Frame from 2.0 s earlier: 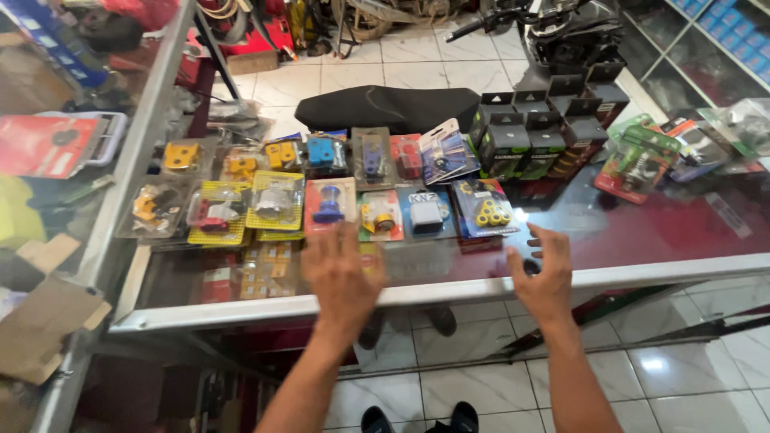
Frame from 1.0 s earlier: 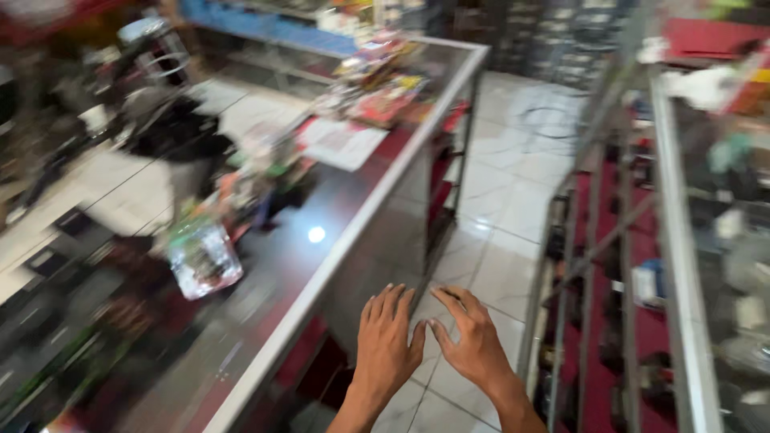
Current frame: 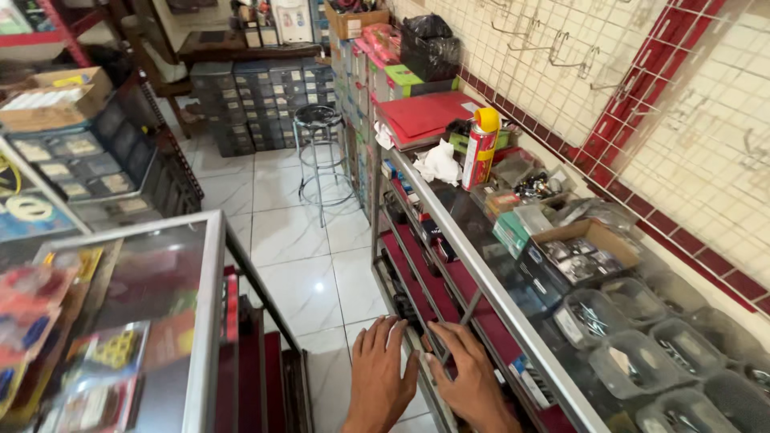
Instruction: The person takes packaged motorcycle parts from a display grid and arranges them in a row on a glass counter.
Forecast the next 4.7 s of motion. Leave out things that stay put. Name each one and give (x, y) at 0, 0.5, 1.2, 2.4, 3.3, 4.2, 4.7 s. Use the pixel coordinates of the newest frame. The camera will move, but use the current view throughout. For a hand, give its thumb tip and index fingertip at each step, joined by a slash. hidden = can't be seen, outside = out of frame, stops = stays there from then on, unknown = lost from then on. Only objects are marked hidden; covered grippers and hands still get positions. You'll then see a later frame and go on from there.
left hand: (413, 358)/(403, 324) (398, 237)/(391, 212) (418, 88)/(418, 69) outside outside (546, 1)/outside outside
right hand: (431, 358)/(432, 320) (411, 235)/(415, 214) (429, 93)/(437, 74) outside outside outside/(547, 5) outside

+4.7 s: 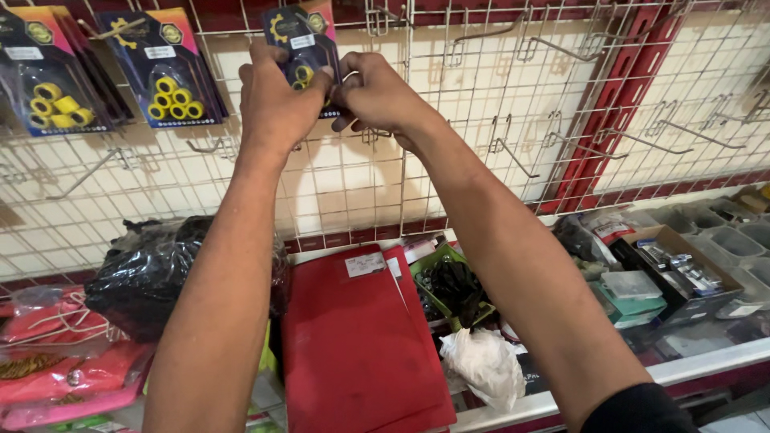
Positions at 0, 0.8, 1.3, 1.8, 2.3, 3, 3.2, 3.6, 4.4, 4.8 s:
blister pack of yellow roller weights: (303, 60) (308, 32) (268, 48) (269, 82) (374, 161) (471, 284) (477, 311) (491, 353) (493, 354) (467, 337)
left hand: (326, 77)/(280, 55) (331, 14)/outside outside (317, 47)/(292, 22) (381, 183)/(365, 152) (451, 326)/(423, 242) (460, 353)/(442, 283) (478, 395)/(475, 349) (484, 382)/(481, 349) (462, 364)/(457, 324)
right hand: (333, 89)/(329, 90) (357, 34)/(344, 33) (347, 31)/(336, 29) (360, 66)/(351, 57) (419, 171)/(415, 166) (499, 288)/(488, 274) (503, 317)/(492, 304) (514, 364)/(506, 346) (516, 367)/(508, 352) (494, 352)/(490, 347)

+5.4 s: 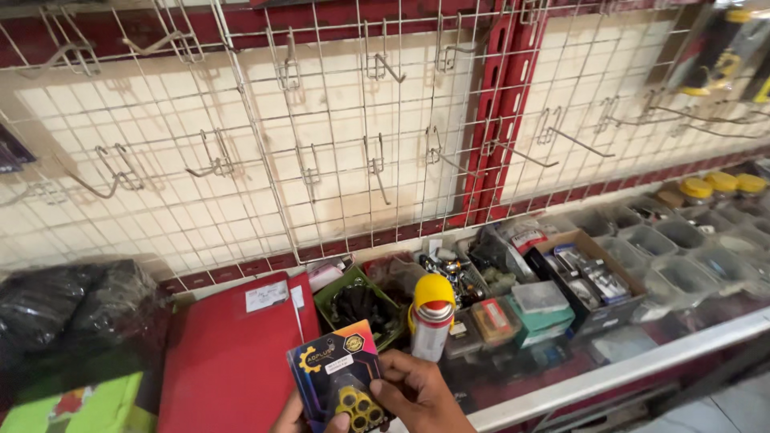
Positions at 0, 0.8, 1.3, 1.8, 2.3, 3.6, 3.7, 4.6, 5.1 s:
blister pack of yellow roller weights: (340, 382) outside outside outside outside outside outside outside outside
left hand: (344, 406)/(331, 364) outside outside outside outside outside outside outside outside
right hand: (374, 387)/(363, 375) outside outside outside outside outside outside outside outside

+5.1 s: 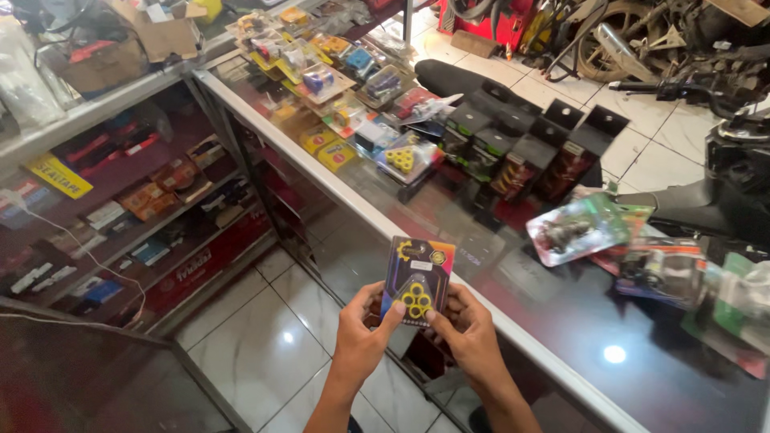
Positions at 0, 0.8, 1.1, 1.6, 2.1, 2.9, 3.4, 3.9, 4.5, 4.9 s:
blister pack of yellow roller weights: (417, 281) (442, 203) (443, 198) (448, 200) (442, 198) stops
blister pack of yellow roller weights: (407, 158) (410, 146) (408, 144) (387, 139) (402, 139) (409, 144) (400, 130) (397, 133) (397, 136) (399, 139)
left hand: (402, 306)/(395, 284) (426, 179)/(393, 123) (413, 164)/(392, 122) (396, 160)/(378, 119) (408, 165)/(395, 122) (413, 171)/(401, 125) (405, 151)/(388, 113) (402, 154)/(386, 117) (403, 161)/(383, 122) (405, 163)/(385, 123)
right hand: (429, 313)/(431, 290) (441, 220)/(471, 205) (446, 217)/(474, 194) (449, 216)/(457, 213) (443, 213)/(455, 212) stops

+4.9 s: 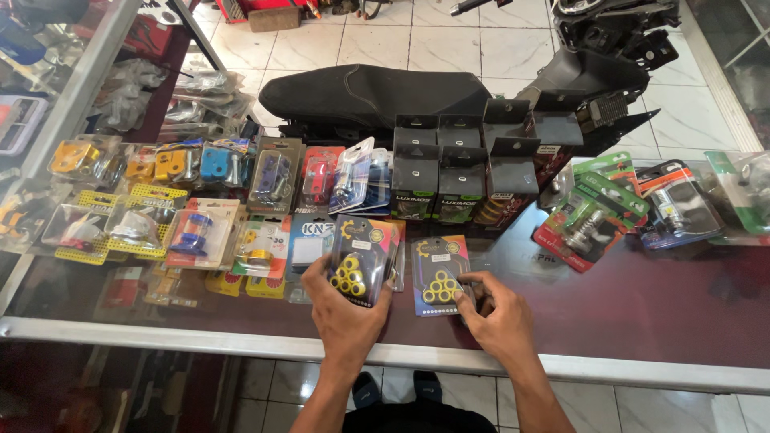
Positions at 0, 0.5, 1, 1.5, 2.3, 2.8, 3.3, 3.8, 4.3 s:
blister pack of yellow roller weights: (440, 274) (443, 272) (507, 280) (503, 272) (469, 273) (456, 274) (456, 276) (440, 280) (436, 267)
blister pack of yellow roller weights: (359, 261) (368, 264) (445, 298) (436, 298) (424, 277) (426, 277) (414, 280) hidden hidden
blister pack of yellow roller weights: (395, 255) (395, 255) (395, 255) (395, 255) (395, 255) (395, 255) (395, 255) (378, 254) (376, 255)
left hand: (386, 283)/(327, 254) (402, 285)/(344, 255) (467, 331)/(431, 287) (471, 328)/(427, 287) (446, 328)/(430, 290) (444, 325)/(430, 289) (401, 304)/(375, 256) (397, 298)/(387, 260) (397, 298)/(389, 263)
right hand: (458, 296)/(462, 281) (460, 295)/(464, 281) (537, 299)/(533, 289) (530, 296)/(529, 287) (503, 297)/(499, 290) (489, 299)/(484, 286) (489, 302)/(482, 290) (433, 325)/(438, 277) (434, 310)/(436, 264)

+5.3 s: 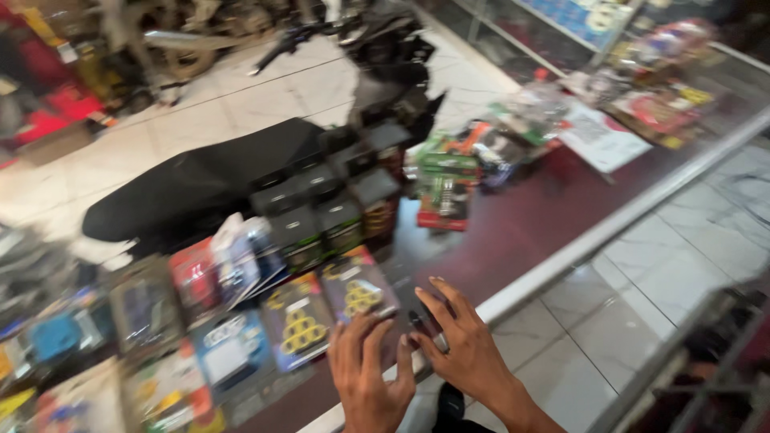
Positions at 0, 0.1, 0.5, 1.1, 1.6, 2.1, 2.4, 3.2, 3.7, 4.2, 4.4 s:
left hand: (403, 342)/(386, 321) (446, 341)/(437, 319) (607, 331)/(613, 302) outside outside outside outside outside outside outside outside
right hand: (414, 337)/(418, 289) (452, 333)/(460, 287) (615, 335)/(634, 300) outside outside outside outside outside outside outside outside

